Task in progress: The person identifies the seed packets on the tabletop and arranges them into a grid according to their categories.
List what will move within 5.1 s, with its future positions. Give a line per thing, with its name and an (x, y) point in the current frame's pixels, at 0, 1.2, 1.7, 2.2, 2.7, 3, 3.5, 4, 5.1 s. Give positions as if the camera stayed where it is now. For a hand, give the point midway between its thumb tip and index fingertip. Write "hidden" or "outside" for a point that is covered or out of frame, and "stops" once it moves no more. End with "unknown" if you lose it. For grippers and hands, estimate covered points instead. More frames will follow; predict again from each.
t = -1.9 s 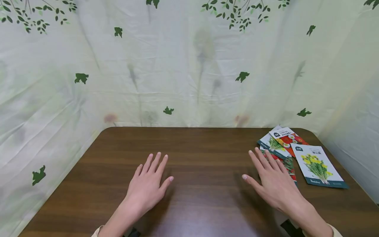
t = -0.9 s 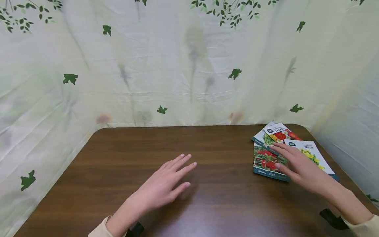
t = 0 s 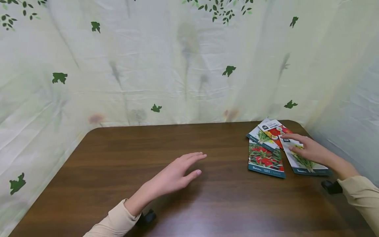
left hand: (199, 164) (233, 153) (247, 154) (256, 157) (263, 160) (262, 162) (261, 163) (259, 165) unknown

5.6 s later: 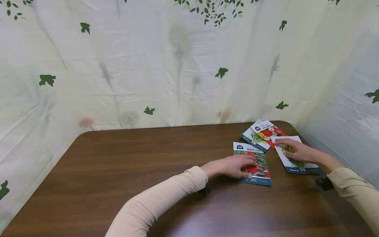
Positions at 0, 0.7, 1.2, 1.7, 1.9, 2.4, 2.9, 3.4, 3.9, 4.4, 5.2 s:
seed packet with red flowers and green leaves: (251, 163) (246, 165) (243, 166) (239, 168) (237, 168) (233, 170) (227, 172) (224, 174) (220, 176) (218, 177) (217, 177)

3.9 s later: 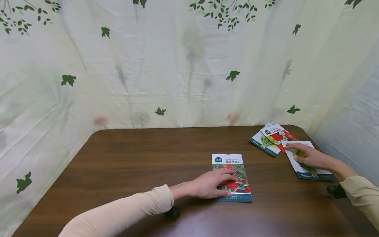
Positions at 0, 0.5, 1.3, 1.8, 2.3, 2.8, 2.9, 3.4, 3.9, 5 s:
seed packet with red flowers and green leaves: (230, 177) (227, 178) (227, 178) (225, 179) (222, 181) (221, 182) (221, 182) (218, 183) (215, 184) (206, 190)
left hand: (228, 187) (226, 188) (225, 189) (224, 190) (221, 192) (219, 193) (220, 193) (217, 194) (214, 196) (205, 202)

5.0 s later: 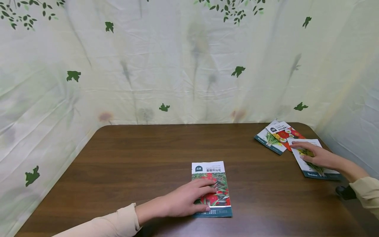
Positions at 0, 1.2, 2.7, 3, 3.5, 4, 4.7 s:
seed packet with red flowers and green leaves: (210, 188) (199, 198) (192, 203) stops
left hand: (208, 199) (197, 211) (190, 217) stops
right hand: (289, 152) (289, 152) (289, 152) (289, 151) (288, 152) (292, 146) (300, 158)

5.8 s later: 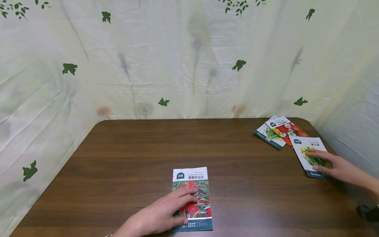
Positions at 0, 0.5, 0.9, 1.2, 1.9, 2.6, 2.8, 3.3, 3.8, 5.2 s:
white seed packet with yellow dandelions: (314, 157) (314, 158) (313, 159) (310, 161) (307, 163) (302, 165) (300, 165) (294, 168) (290, 170) (278, 176)
right hand: (303, 161) (303, 162) (301, 163) (299, 165) (296, 167) (292, 170) (292, 170) (286, 173) (281, 176) (270, 183)

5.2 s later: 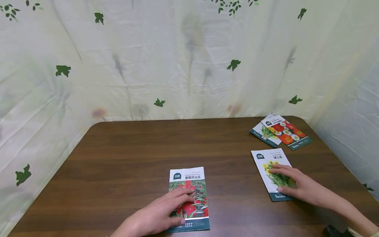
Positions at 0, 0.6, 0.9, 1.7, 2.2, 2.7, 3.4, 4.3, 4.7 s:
white seed packet with yellow dandelions: (274, 174) (270, 176) (269, 177) (264, 180) (263, 181) (262, 182) (257, 183) (251, 188) (250, 189)
right hand: (267, 181) (263, 183) (262, 184) (256, 187) (255, 188) (254, 189) (251, 190) (245, 195) (241, 196)

